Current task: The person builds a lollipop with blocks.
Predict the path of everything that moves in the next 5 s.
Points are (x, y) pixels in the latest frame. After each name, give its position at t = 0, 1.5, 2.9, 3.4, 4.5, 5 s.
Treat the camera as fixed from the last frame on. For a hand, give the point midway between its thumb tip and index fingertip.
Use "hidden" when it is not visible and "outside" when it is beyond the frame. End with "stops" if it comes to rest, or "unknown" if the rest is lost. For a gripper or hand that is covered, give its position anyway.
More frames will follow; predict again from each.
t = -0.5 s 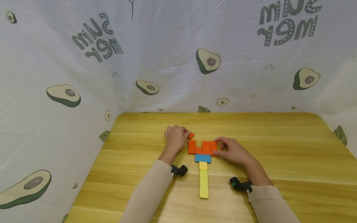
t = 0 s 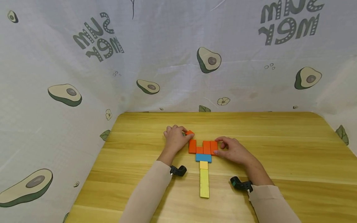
small orange square block: (190, 133) (200, 144) stops
blue rectangular block: hidden hidden (181, 137) (182, 136) (197, 134) (203, 137)
left hand: (197, 134) (207, 145) (185, 134) (184, 136) (200, 135) (206, 136)

